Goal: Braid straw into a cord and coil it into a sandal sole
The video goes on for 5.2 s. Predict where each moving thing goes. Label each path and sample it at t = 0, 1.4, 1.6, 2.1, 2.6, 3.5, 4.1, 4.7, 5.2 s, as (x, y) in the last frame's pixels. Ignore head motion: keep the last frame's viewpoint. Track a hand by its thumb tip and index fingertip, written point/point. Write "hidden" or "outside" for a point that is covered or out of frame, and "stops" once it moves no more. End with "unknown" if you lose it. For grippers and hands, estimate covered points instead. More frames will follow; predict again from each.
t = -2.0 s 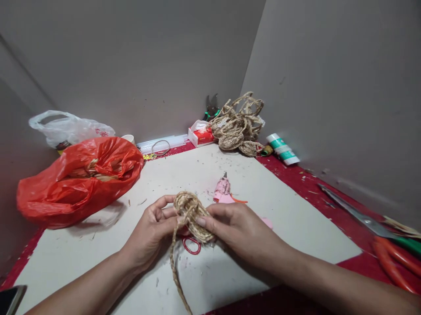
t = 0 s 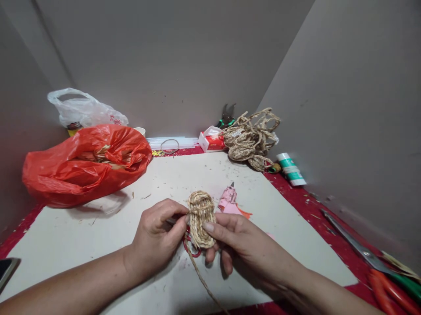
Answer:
small woven straw sandal: (201, 219) (198, 215) (197, 216) (197, 217) (194, 219) (197, 215) (196, 217) (190, 214) (192, 217)
small red-handled scissors: (191, 244) (191, 244) (191, 244) (191, 244) (191, 244) (191, 244) (191, 244) (186, 241) (204, 258)
braided straw cord: (199, 275) (188, 274) (188, 274) (184, 279) (182, 274) (168, 273) (159, 277) (152, 280) (148, 282)
left hand: (186, 217)/(191, 218) (180, 214)/(184, 211) (183, 217)/(189, 214) (186, 219)/(193, 217) (191, 211)/(180, 213) (189, 205)/(187, 207) (190, 207)/(180, 214) (182, 205)/(178, 213) (178, 206)/(177, 211)
right hand: (204, 222)/(198, 236) (208, 221)/(202, 234) (208, 222)/(204, 237) (206, 222)/(203, 237) (204, 226)/(198, 235) (209, 220)/(200, 230) (202, 219)/(202, 236) (195, 244)/(197, 245) (231, 268)/(218, 269)

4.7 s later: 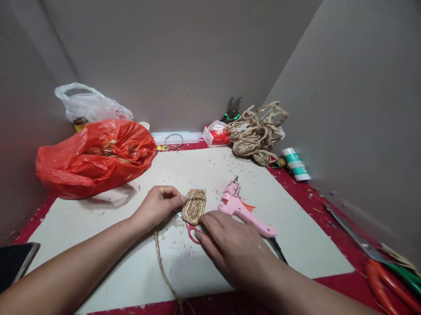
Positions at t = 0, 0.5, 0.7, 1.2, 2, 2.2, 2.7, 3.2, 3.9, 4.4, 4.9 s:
small red-handled scissors: (191, 231) (207, 247) (217, 253) (229, 231) (200, 221) (198, 219) (202, 222) (203, 223) (208, 225) (207, 226) (205, 271)
braided straw cord: (160, 264) (157, 266) (157, 267) (158, 266) (155, 264) (154, 264) (155, 264) (153, 265) (150, 265) (153, 272) (132, 272)
left hand: (188, 198)/(184, 205) (183, 198)/(183, 203) (184, 198)/(184, 204) (184, 197)/(184, 203) (183, 200)/(182, 203) (185, 202)/(183, 204) (187, 206)/(183, 206) (186, 209)/(184, 205) (187, 211)/(186, 210) (189, 216)/(188, 213) (173, 203)/(169, 210)
right hand: (200, 233)/(202, 235) (233, 255)/(221, 256) (241, 261)/(227, 258) (234, 251)/(234, 245) (197, 218)/(210, 239) (196, 218)/(207, 237) (199, 225)/(212, 235) (199, 223)/(213, 235) (201, 223)/(220, 235) (199, 223)/(221, 233) (227, 287)/(223, 292)

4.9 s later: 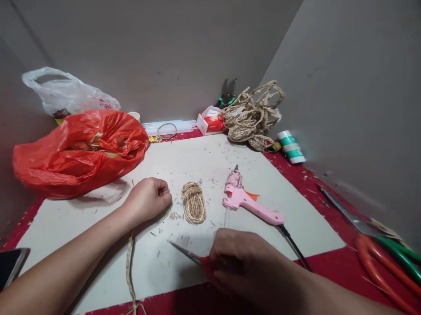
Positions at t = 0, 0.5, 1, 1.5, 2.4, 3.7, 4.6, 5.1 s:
small woven straw sandal: (193, 202) (193, 202) (195, 207) (196, 207) (198, 214) (193, 211) (193, 216) (199, 200)
small red-handled scissors: (203, 262) (185, 261) stops
braided straw cord: (129, 270) (131, 274) (142, 271) (161, 253) (156, 266) (159, 269) (159, 270) (160, 275)
left hand: (168, 197)/(164, 203) (163, 195)/(171, 186) (161, 189)/(170, 169) (158, 184)/(161, 173) (187, 212)/(185, 209) (185, 210)/(186, 204) (186, 211)/(188, 205) (185, 210)/(188, 211)
right hand: (225, 275)/(222, 281) (206, 210)/(195, 208) (189, 196)/(184, 194) (190, 190)/(186, 193) (196, 193)/(190, 195) (199, 207)/(192, 207) (195, 207)/(194, 208) (198, 203)/(187, 186)

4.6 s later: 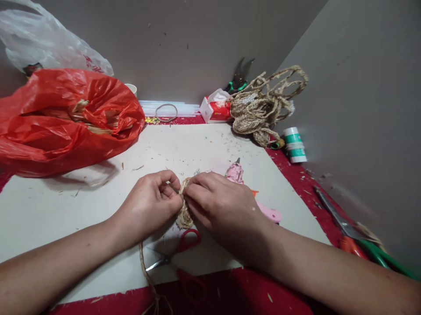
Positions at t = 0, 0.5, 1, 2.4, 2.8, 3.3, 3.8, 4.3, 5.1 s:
small woven straw sandal: (185, 207) (195, 191) (198, 193) (193, 203) (192, 198) (192, 199) (193, 197) (195, 199) (185, 200)
braided straw cord: (143, 267) (143, 273) (144, 274) (142, 271) (141, 270) (142, 271) (141, 273) (139, 269) (139, 275)
left hand: (179, 202)/(182, 196) (179, 201)/(182, 202) (182, 200)/(187, 193) (184, 194)/(184, 194) (180, 193)/(183, 197) (179, 195)/(185, 198) (179, 192)/(187, 192) (188, 191)/(187, 190) (178, 174)/(180, 184)
right hand: (190, 199)/(188, 200) (194, 195)/(184, 174) (192, 199)/(190, 191) (199, 196)/(188, 191) (205, 198)/(198, 192) (205, 198)/(203, 193) (202, 193)/(190, 181) (205, 192)/(190, 186) (202, 192)/(199, 186)

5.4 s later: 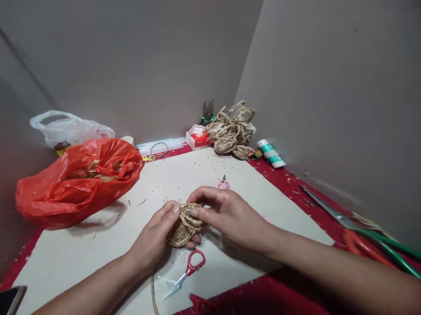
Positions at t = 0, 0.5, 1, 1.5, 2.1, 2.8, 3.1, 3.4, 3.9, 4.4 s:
small woven straw sandal: (185, 224) (176, 219) (176, 220) (175, 224) (171, 214) (174, 212) (177, 206) (179, 202) (174, 211) (179, 215)
left hand: (181, 205)/(189, 216) (173, 200)/(184, 207) (175, 203)/(184, 213) (175, 209)/(181, 223) (166, 199)/(178, 211) (170, 203)/(181, 215) (170, 205)/(185, 212) (173, 207)/(188, 204) (168, 197)/(181, 199) (172, 200)/(192, 211)
right hand: (188, 209)/(189, 211) (193, 219)/(185, 216) (190, 212)/(187, 213) (182, 208)/(184, 215) (181, 221)/(175, 220) (178, 212)/(175, 210) (177, 210)/(177, 212) (177, 209)/(176, 213) (191, 191)/(186, 200) (191, 197)/(187, 208)

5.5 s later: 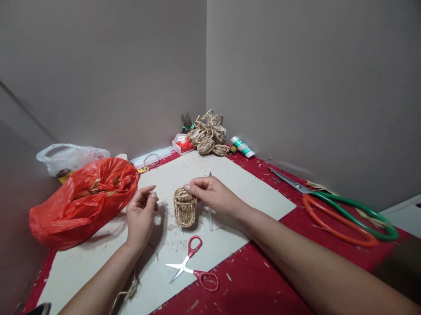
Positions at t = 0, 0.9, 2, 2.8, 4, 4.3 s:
small woven straw sandal: (185, 207) (188, 219) (186, 205) (176, 198) (179, 198) (185, 197)
braided straw cord: (132, 287) (151, 288) (151, 288) (151, 288) (158, 277) (159, 280)
left hand: (157, 194)/(156, 189) (182, 213)/(179, 203) (178, 205)/(175, 206) (170, 200)/(168, 201) (158, 198)/(153, 191) (158, 198)/(156, 194)
right hand: (183, 187)/(190, 198) (181, 199)/(191, 209) (185, 184)/(189, 197) (180, 205)/(178, 205) (184, 200)/(188, 203) (184, 202)/(195, 197)

